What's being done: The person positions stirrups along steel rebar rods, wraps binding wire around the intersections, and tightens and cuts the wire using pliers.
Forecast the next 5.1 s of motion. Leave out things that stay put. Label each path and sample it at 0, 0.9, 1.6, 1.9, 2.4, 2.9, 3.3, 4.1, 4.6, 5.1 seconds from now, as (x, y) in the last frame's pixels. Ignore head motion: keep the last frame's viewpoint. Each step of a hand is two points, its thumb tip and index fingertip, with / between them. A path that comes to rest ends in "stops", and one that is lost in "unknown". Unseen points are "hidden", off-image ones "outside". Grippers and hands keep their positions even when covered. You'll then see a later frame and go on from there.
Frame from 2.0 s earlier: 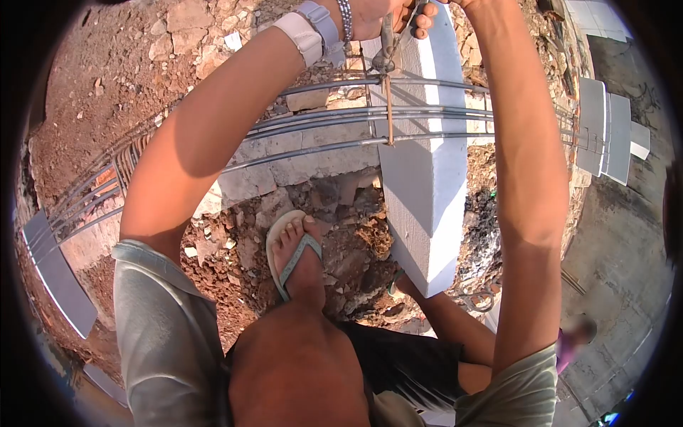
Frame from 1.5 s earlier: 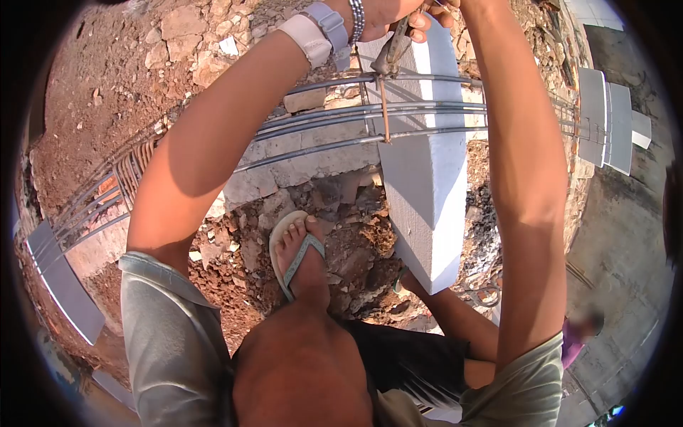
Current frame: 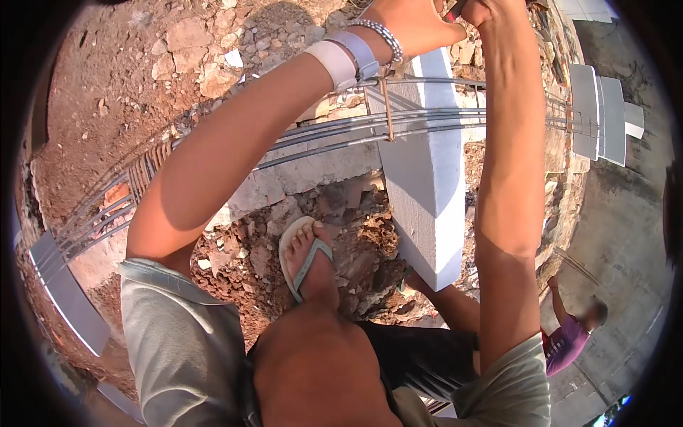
long dark pliers with red bands: (450, 15) (406, 46) (409, 58) (424, 45) (450, 23) outside outside (407, 174) (388, 180) (364, 175)
thin binding wire: hidden hidden hidden hidden hidden hidden hidden (532, 173) (473, 226) (501, 204)
left hand: (453, 21)/(436, 26) (483, 49)/(467, 49) (476, 51)/(468, 56) (480, 46)/(470, 48) (458, 24)/(443, 26) (429, 44)/(419, 9) (439, 33)/(418, 28) (473, 209)/(462, 203) (465, 196)/(463, 209) (470, 215)/(465, 225)
right hand: outside outside outside outside outside (551, 3)/outside outside (534, 178)/(521, 169) (536, 203)/(528, 191) (511, 200)/(503, 190)

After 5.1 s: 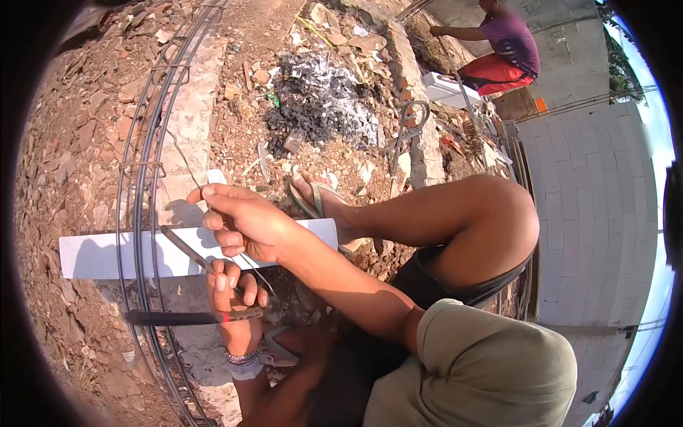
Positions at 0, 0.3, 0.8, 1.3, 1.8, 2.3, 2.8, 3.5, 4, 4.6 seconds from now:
long dark pliers with red bands: (208, 292) (202, 275) (248, 225) (237, 231) (230, 237) stops
thin binding wire: (210, 207) (291, 211) (282, 193) (205, 232) (165, 301) (149, 323) (182, 397) outside hidden hidden
left hand: (209, 271)/(223, 270) (209, 258)/(227, 258) (228, 261)/(209, 232) (203, 338)/(163, 294) (199, 397)/(201, 371) (161, 378)/(157, 350) (137, 388)/(125, 366) outside unknown
right hand: (206, 192)/(195, 202) (274, 137)/(266, 142) (321, 97)/(303, 92) (217, 149)/(193, 150) (152, 264)/(144, 259) (151, 267)/(145, 260) (86, 348)/(114, 71) outside outside outside

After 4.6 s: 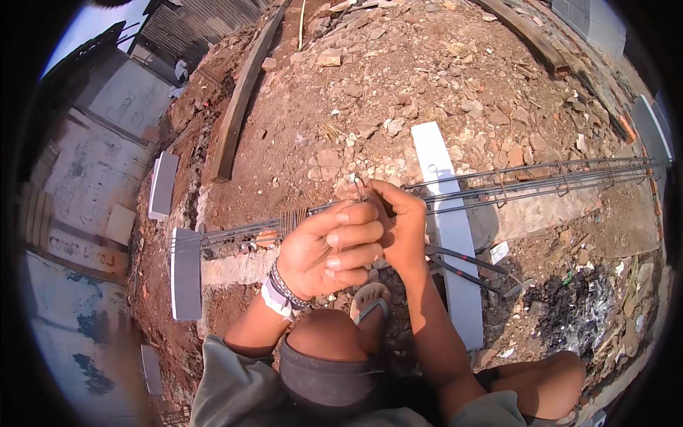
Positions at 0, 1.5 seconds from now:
left hand: (348, 198)/(338, 221) (240, 171)/(233, 162)
right hand: (358, 201)/(362, 182) (538, 148)/(536, 132)

